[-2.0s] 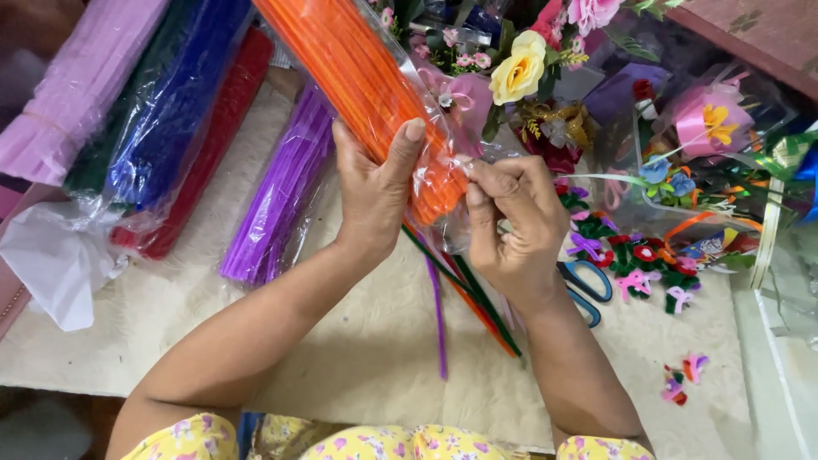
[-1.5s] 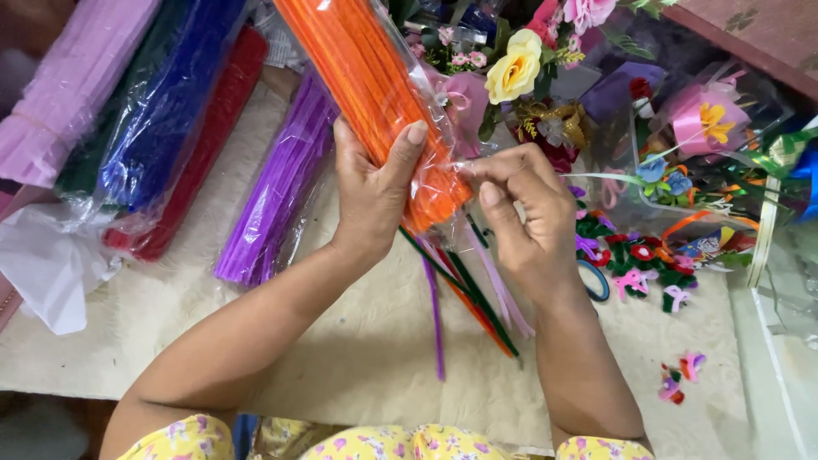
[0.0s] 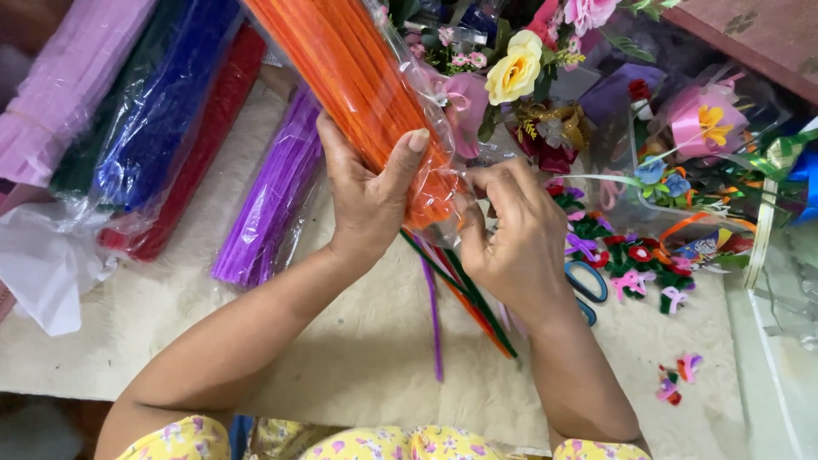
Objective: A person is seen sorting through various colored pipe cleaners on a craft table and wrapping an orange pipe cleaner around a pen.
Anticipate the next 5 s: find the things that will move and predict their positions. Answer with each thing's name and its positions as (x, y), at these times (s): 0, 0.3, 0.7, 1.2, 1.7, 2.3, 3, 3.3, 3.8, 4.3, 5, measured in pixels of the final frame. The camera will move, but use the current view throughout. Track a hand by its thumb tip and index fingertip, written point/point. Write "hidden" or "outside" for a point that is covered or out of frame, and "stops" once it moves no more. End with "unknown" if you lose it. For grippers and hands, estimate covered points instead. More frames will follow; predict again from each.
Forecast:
plastic bag of orange pipe cleaners: (351, 79) (366, 83) (374, 87) (382, 84) (391, 91) (343, 116) (367, 123) (350, 126) (327, 133) (354, 136) (341, 122)
left hand: (425, 130)/(365, 93) (438, 139)/(371, 90) (453, 156)/(371, 90) (437, 136)/(360, 63) (446, 143)/(372, 72) (398, 193)/(333, 130) (394, 196)/(332, 130) (383, 193)/(345, 131) (353, 158)/(335, 139) (391, 201)/(354, 124) (381, 194)/(322, 123)
right hand: (460, 192)/(462, 179) (470, 201)/(468, 203) (462, 204)/(454, 203) (463, 202)/(465, 213) (458, 216)/(447, 217) (436, 245)/(430, 255) (429, 273)/(418, 281) (414, 274)/(401, 275) (411, 287)/(407, 290) (436, 271)/(428, 280) (439, 287)/(436, 297)

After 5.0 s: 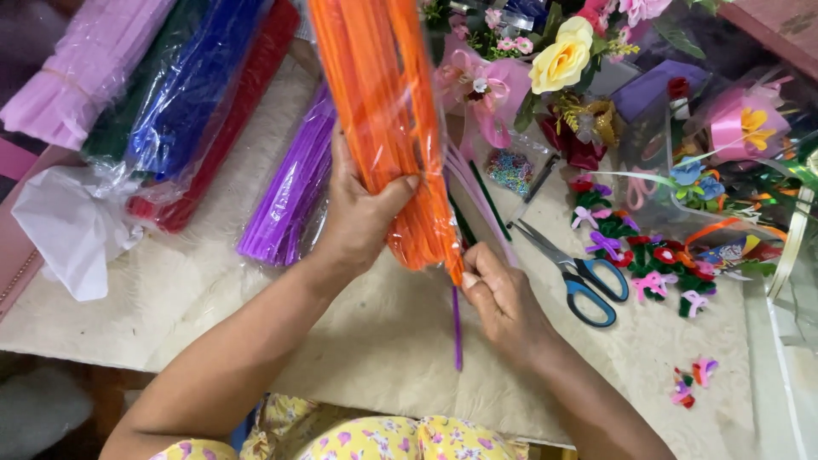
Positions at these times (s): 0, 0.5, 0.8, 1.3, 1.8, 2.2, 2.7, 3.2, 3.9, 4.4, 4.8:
plastic bag of orange pipe cleaners: (383, 102) (334, 88) (330, 86) (289, 71) (319, 84) (344, 96) (319, 89) (333, 90) (332, 88) (355, 99) (353, 104)
orange pipe cleaner: hidden hidden hidden (434, 127) (446, 161) (469, 213) (502, 251) (534, 236) (532, 216) (515, 260) (480, 263)
bunch of straight orange pipe cleaners: (441, 211) (441, 220) (432, 198) (497, 241) (464, 252) (479, 259) stops
curled orange pipe cleaner with long tail: hidden hidden hidden (464, 275) (437, 300) stops
curled orange pipe cleaner: hidden hidden hidden (456, 172) (469, 228) (464, 264) (508, 313) (534, 300) (538, 284) (532, 324) (513, 317)
left hand: (419, 179)/(363, 102) (378, 141)/(329, 95) (385, 143)/(335, 99) (337, 105)/(286, 68) (371, 130)/(325, 90) (403, 157)/(361, 121) (375, 134)/(331, 107) (373, 138)/(332, 99) (377, 128)/(345, 108) (393, 156)/(370, 121) (366, 156)/(372, 131)
right hand: (468, 278)/(464, 287) (500, 297)/(478, 287) (452, 263)/(437, 260) (533, 334)/(518, 323) (498, 293)/(501, 259) (481, 219)/(463, 197) (555, 252)/(541, 261) (614, 255)/(605, 263) (621, 213)/(608, 215) (607, 256)/(597, 264) (559, 279)/(547, 284)

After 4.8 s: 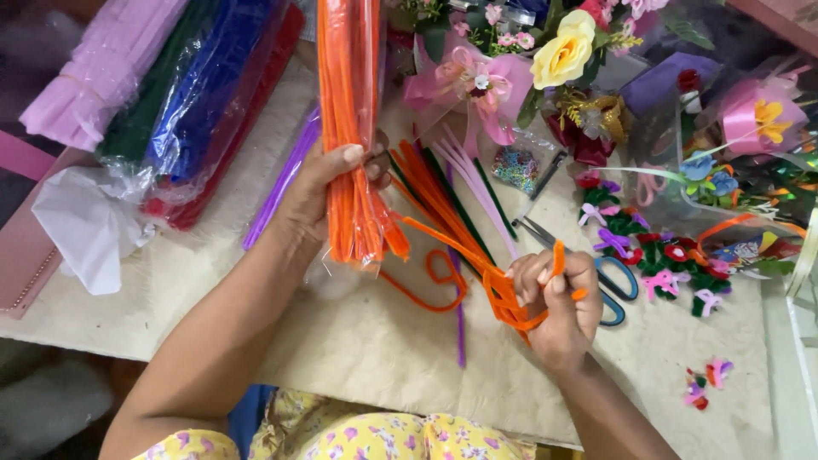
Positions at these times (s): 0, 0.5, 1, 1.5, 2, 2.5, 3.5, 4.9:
plastic bag of orange pipe cleaners: (350, 102) (347, 101) (352, 101) (331, 91) (323, 92) (316, 89) (262, 120) (262, 120)
orange pipe cleaner: (479, 259) (516, 252) (434, 244) (427, 258) (436, 207) (471, 197) (458, 215) (456, 227)
curled orange pipe cleaner: (511, 313) (538, 318) (492, 315) (451, 312) (487, 304) stops
left hand: (364, 154)/(370, 129) (376, 151)/(377, 137) (384, 152)/(389, 118) (400, 151)/(370, 106) (392, 155)/(354, 108) (382, 145)/(338, 104) (456, 228)/(467, 210) (418, 182)/(406, 219)
right hand: (558, 276)/(547, 281) (628, 250)/(619, 256) (415, 251)/(413, 246) (434, 230)/(422, 204) (449, 222)/(439, 208) (499, 200)/(482, 202) (481, 214)/(464, 222) (495, 241)/(488, 232)

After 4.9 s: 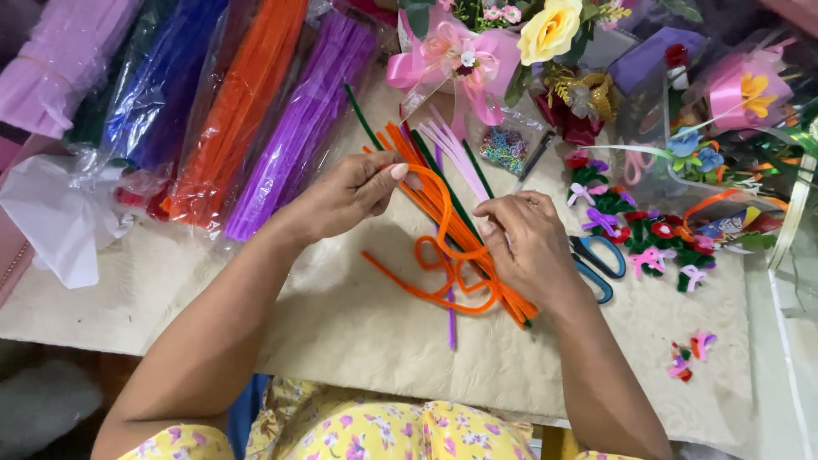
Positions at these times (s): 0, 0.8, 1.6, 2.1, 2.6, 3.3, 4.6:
black and clear pen: (530, 166) (530, 166) (530, 166) (530, 166) (530, 166) (542, 163) (460, 183)
orange pipe cleaner: (445, 211) (447, 192) (454, 168) (458, 161) (454, 201) (457, 202) (478, 247)
left hand: (405, 165)/(394, 204) (393, 143)/(397, 177) (385, 166)/(385, 192) (384, 162)/(405, 178) (391, 157)/(405, 168) (399, 173)/(412, 180) (435, 193)/(444, 194)
right hand: (485, 224)/(477, 216) (456, 251)/(461, 244) (530, 193)/(520, 197) (541, 185)/(534, 195) (588, 179)/(570, 180) (514, 204)/(507, 197) (489, 148)/(477, 136)

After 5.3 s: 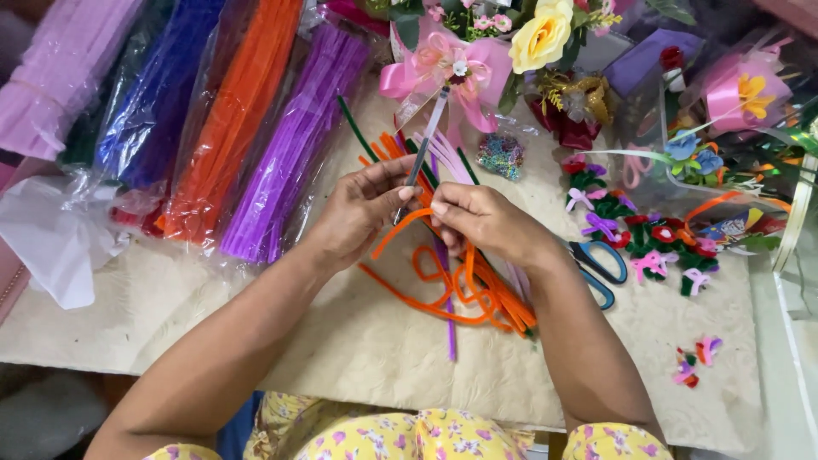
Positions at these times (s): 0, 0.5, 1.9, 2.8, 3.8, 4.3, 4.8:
black and clear pen: (422, 151) (428, 170) (437, 211) (438, 219) (517, 123) (547, 123) (568, 163)
orange pipe cleaner: (454, 227) (463, 182) (442, 202) (445, 204) (499, 173) (571, 167) (581, 161)
left hand: (413, 192)/(418, 161) (406, 203)/(424, 175) (431, 215)/(426, 189) (433, 226)/(430, 188) (522, 141)/(520, 118) (554, 141)/(551, 126) (573, 167)/(575, 122)
right hand: (435, 210)/(430, 225) (475, 177)/(471, 186) (458, 197)/(455, 198) (452, 195)/(449, 206) (487, 196)/(490, 192) (575, 180)/(570, 202) (592, 143)/(564, 174)

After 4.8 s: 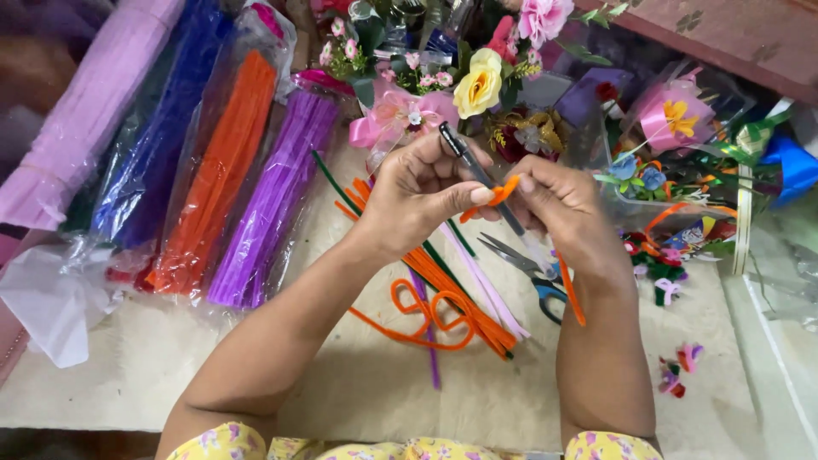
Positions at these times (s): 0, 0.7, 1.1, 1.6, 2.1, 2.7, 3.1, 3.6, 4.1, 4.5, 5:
black and clear pen: (492, 192) (475, 155) (477, 168) (499, 214) (501, 212) (475, 171) (502, 218) (466, 153) (492, 200) (479, 168) (474, 156)
orange pipe cleaner: (506, 189) (474, 165) (480, 188) (516, 217) (501, 207) (482, 182) (510, 222) (474, 156) (504, 208) (484, 168) (483, 158)
left hand: (493, 195)/(492, 158) (474, 160)/(458, 136) (478, 173)/(472, 153) (501, 215)/(509, 185) (491, 210)/(492, 185) (473, 175)/(468, 160) (491, 217)/(489, 193) (459, 156)/(450, 137) (485, 203)/(484, 180) (470, 166)/(458, 148) (464, 159)/(453, 140)
right hand: (517, 173)/(501, 201) (459, 204)/(448, 231) (481, 227)/(498, 253) (541, 193)/(530, 213) (501, 195)/(498, 220) (483, 223)/(490, 245) (534, 197)/(535, 225) (476, 196)/(461, 220) (536, 187)/(530, 210) (490, 187)/(481, 204) (507, 186)/(476, 202)

